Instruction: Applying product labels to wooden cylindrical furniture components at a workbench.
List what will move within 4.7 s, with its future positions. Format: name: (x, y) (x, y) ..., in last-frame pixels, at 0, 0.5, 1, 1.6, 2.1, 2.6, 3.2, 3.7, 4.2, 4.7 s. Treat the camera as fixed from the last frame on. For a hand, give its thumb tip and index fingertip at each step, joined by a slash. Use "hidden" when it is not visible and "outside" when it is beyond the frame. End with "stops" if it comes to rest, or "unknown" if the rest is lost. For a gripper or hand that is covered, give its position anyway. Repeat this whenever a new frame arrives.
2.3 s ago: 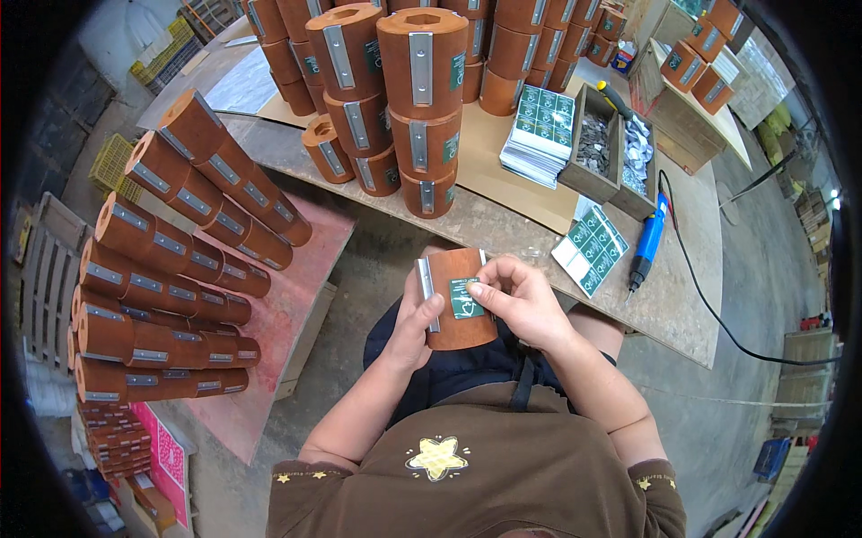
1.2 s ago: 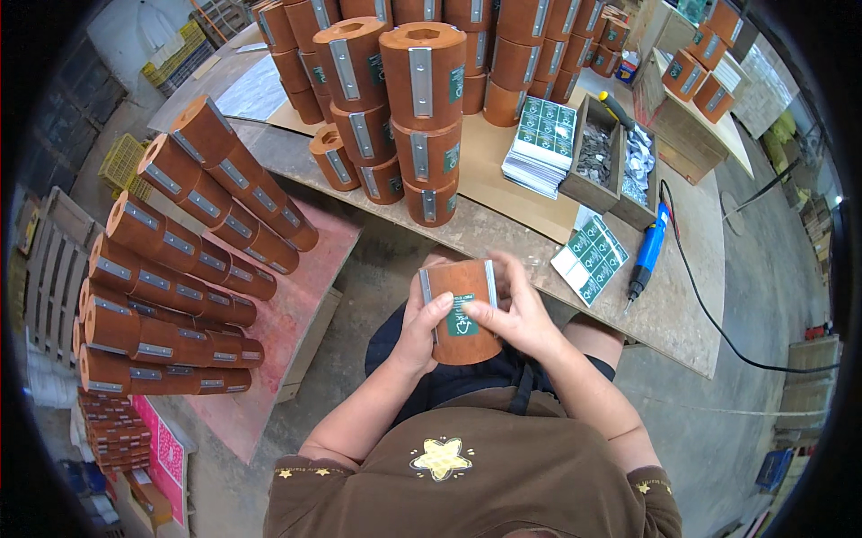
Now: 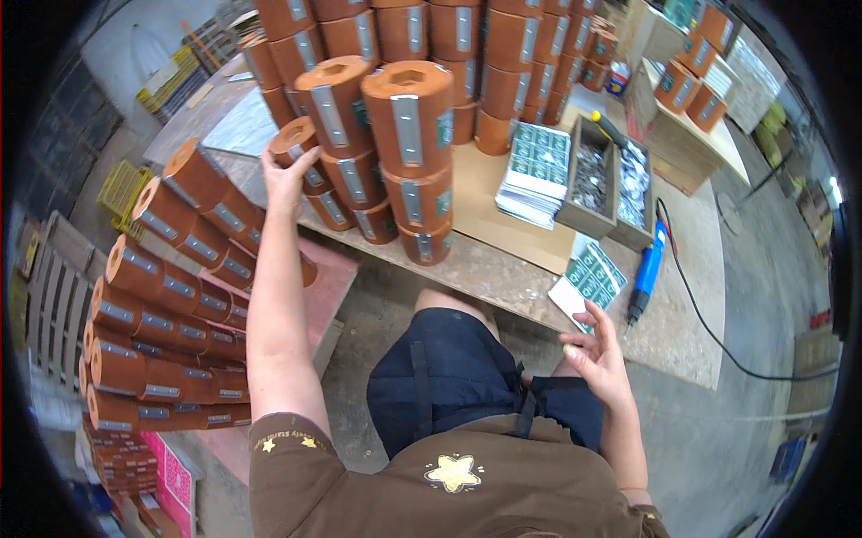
sheet of green labels: (587, 284) (587, 284) (587, 284) (577, 291) (574, 292) (539, 289) (509, 289) (513, 286) (526, 271) (522, 269)
green label sticker: hidden hidden hidden hidden hidden hidden hidden (546, 331) (594, 279) (536, 321)
left hand: (314, 148)/(283, 134) (325, 219)/(310, 212) (558, 344)/(557, 338) (557, 336)/(547, 324) (550, 326)/(554, 317) (538, 327)/(538, 314) (537, 331)/(539, 316) (539, 336)/(537, 323) (522, 301)/(521, 295) (534, 328)/(532, 328)
right hand: (566, 351)/(589, 301) (608, 315)/(613, 306) (571, 339)/(583, 322) (600, 277)/(610, 265) (606, 252)/(617, 236) (562, 319)/(570, 303) (553, 336)/(558, 328) (553, 339)/(556, 331) (604, 286)/(598, 285) (544, 342)/(547, 331)

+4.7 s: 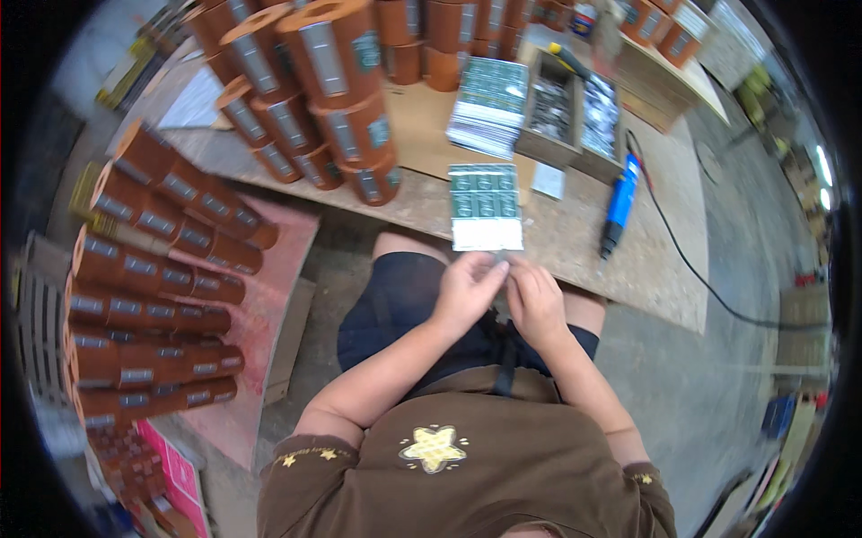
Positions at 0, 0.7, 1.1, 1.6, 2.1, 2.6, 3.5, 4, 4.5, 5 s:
brown wooden cylinder with metal strips: (98, 360) (98, 360) (87, 361) (86, 354) (279, 274) (397, 288) (411, 297) (400, 300) (363, 295) (239, 318)
green label sticker: (504, 258) (476, 255) (460, 259) (471, 266) (474, 281) (462, 287) (431, 290) (418, 297) hidden hidden
left hand: (501, 266)/(500, 267) (377, 270)/(357, 249) (104, 338)/(89, 394) (94, 329)/(80, 379) (248, 274)/(291, 232) (386, 279)/(409, 250) (430, 305)/(401, 256) (410, 296)/(401, 255) (413, 307)/(370, 249) (261, 310)/(230, 321)
right hand: (513, 281)/(515, 268) (485, 248)/(487, 245) (466, 251)/(469, 246) (486, 258)/(486, 258) (481, 272)/(487, 255) (471, 264)/(474, 262) (431, 276)/(439, 275) (422, 300)/(450, 231) (415, 326)/(425, 234) (470, 291)/(481, 236)

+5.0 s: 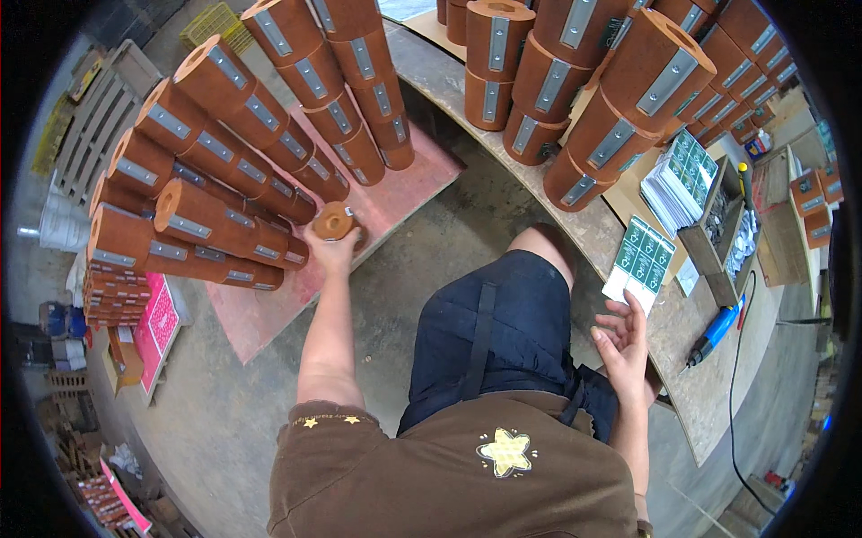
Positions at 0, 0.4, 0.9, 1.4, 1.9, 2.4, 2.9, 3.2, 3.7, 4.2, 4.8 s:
sheet of green labels: (640, 265) (640, 265) (640, 265) (652, 277) (647, 303) (646, 308) (639, 313) (636, 309) (639, 312) (639, 320) (643, 322)
green label sticker: hidden hidden hidden hidden hidden hidden hidden hidden (644, 327) (630, 348) (630, 353)
left hand: (358, 226)/(317, 219) (341, 228)/(301, 223) (527, 284)/(525, 265) (610, 295)/(606, 297) (617, 320)/(625, 313) (607, 355)/(625, 333) (627, 340)/(634, 317) (624, 342)/(633, 319) (623, 345)/(631, 327) (619, 347)/(624, 336) (619, 347)/(626, 333)
right hand: (596, 333)/(628, 291) (638, 326)/(665, 298) (630, 315)/(653, 296) (609, 333)/(626, 314) (660, 322)/(668, 317) (662, 335)/(671, 315) (647, 344)/(651, 331) (638, 345)/(646, 334) (632, 352)/(648, 343) (630, 355)/(641, 348) (638, 353)/(646, 352)

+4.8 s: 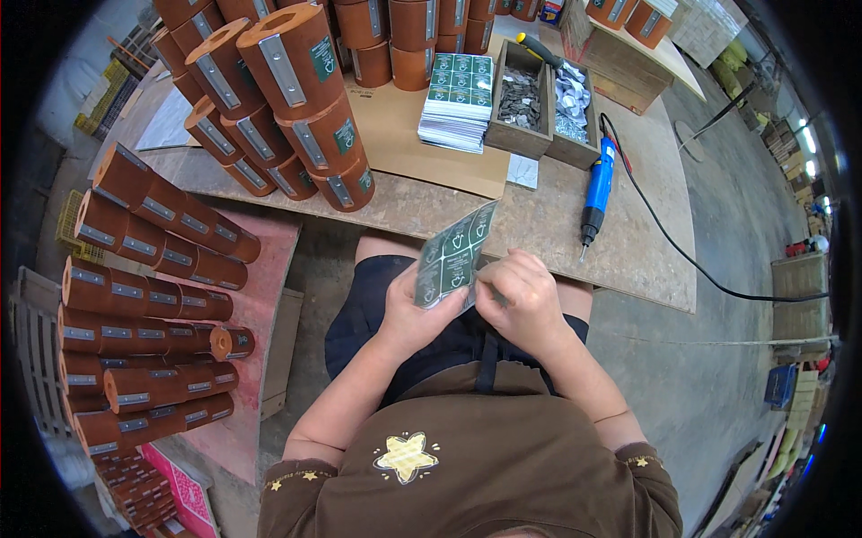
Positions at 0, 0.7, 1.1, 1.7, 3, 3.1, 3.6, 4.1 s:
brown wooden cylinder with metal strips: (124, 176) (124, 176) (124, 176) (124, 176) (283, 275) (372, 336) (409, 338) (399, 305)
sheet of green labels: (454, 257) (473, 208) (464, 218) stops
green label sticker: (471, 289) (552, 196) (474, 233) (419, 262) (424, 286) (409, 308) (421, 326) (403, 314)
left hand: (460, 291)/(458, 274) (483, 220)/(463, 212) (488, 238)/(476, 229) (443, 271)/(442, 253) (232, 271)/(232, 220) (338, 326)/(360, 283) (388, 335)/(421, 311) (395, 307)/(403, 268)
right hand: (484, 283)/(486, 277) (559, 213)/(556, 209) (510, 239)/(511, 228) (475, 249)/(479, 249) (479, 267)/(483, 265) (465, 292)/(467, 288) (454, 308)/(454, 308) (425, 296)/(430, 298)

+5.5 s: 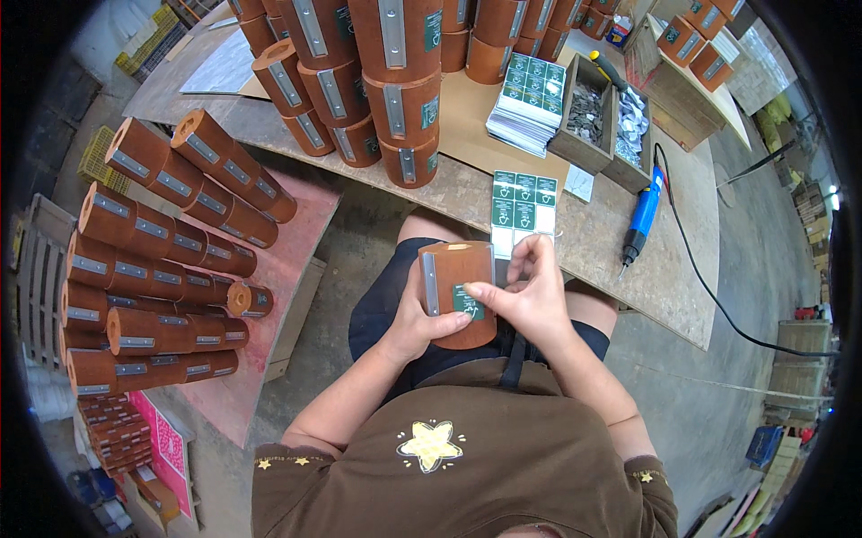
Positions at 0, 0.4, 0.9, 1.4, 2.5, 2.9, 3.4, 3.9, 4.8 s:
brown wooden cylinder with metal strips: (459, 295) (450, 296) (378, 278) (218, 295) stops
sheet of green labels: (524, 217) (524, 217) (524, 217) (524, 217) (521, 218) (521, 248) (500, 245) (512, 237) (537, 190)
green label sticker: (467, 303) (456, 308) hidden hidden (237, 295) stops
green label sticker: hidden hidden hidden hidden hidden hidden (515, 266) (526, 263) (611, 214)
left hand: (466, 315)/(454, 253) (440, 282)/(451, 252) (396, 291)/(353, 245) (227, 285)/(201, 296) (504, 243)/(501, 242) (496, 272)/(499, 260) (503, 278)/(506, 268) (509, 270)/(499, 268) (519, 196)/(518, 190)
right hand: (471, 289)/(511, 260) (450, 335)/(478, 238) (456, 325)/(467, 240) (498, 290)/(509, 243) (545, 246)/(548, 233) (524, 268)/(529, 258) (521, 277)/(527, 264) (534, 274)/(538, 260) (628, 229)/(620, 221)

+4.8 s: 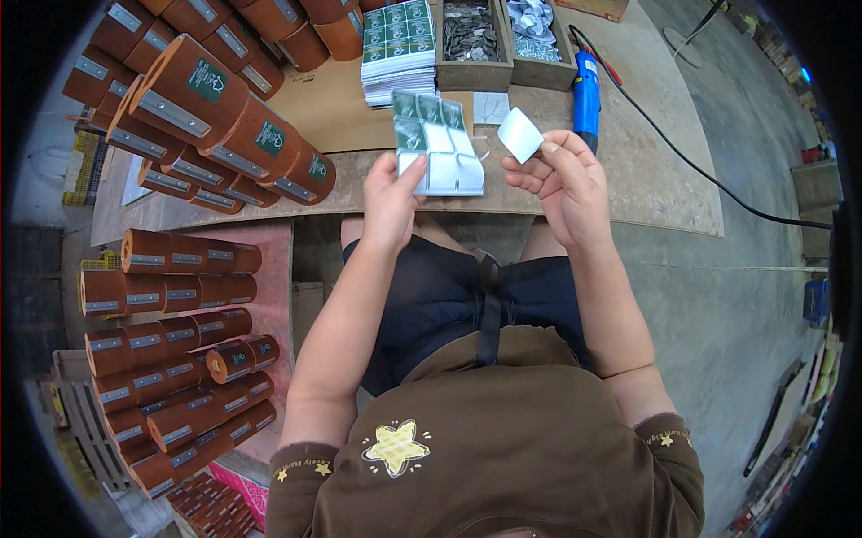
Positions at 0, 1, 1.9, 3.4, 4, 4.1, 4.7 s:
green label sticker: (520, 136) (532, 176) (527, 179) (456, 288) (470, 304) (469, 302) (506, 290)
left hand: (418, 161)/(417, 154) (411, 233)/(396, 216) (376, 214)/(362, 194) (453, 282)/(458, 273) (476, 312)/(473, 288) (475, 312)/(472, 286) (428, 319)/(410, 288)
right hand: (550, 145)/(535, 140) (544, 183)/(541, 181) (541, 185)/(540, 182) (474, 305)/(468, 287) (481, 291)/(485, 285) (474, 303)/(479, 298) (521, 288)/(523, 285)

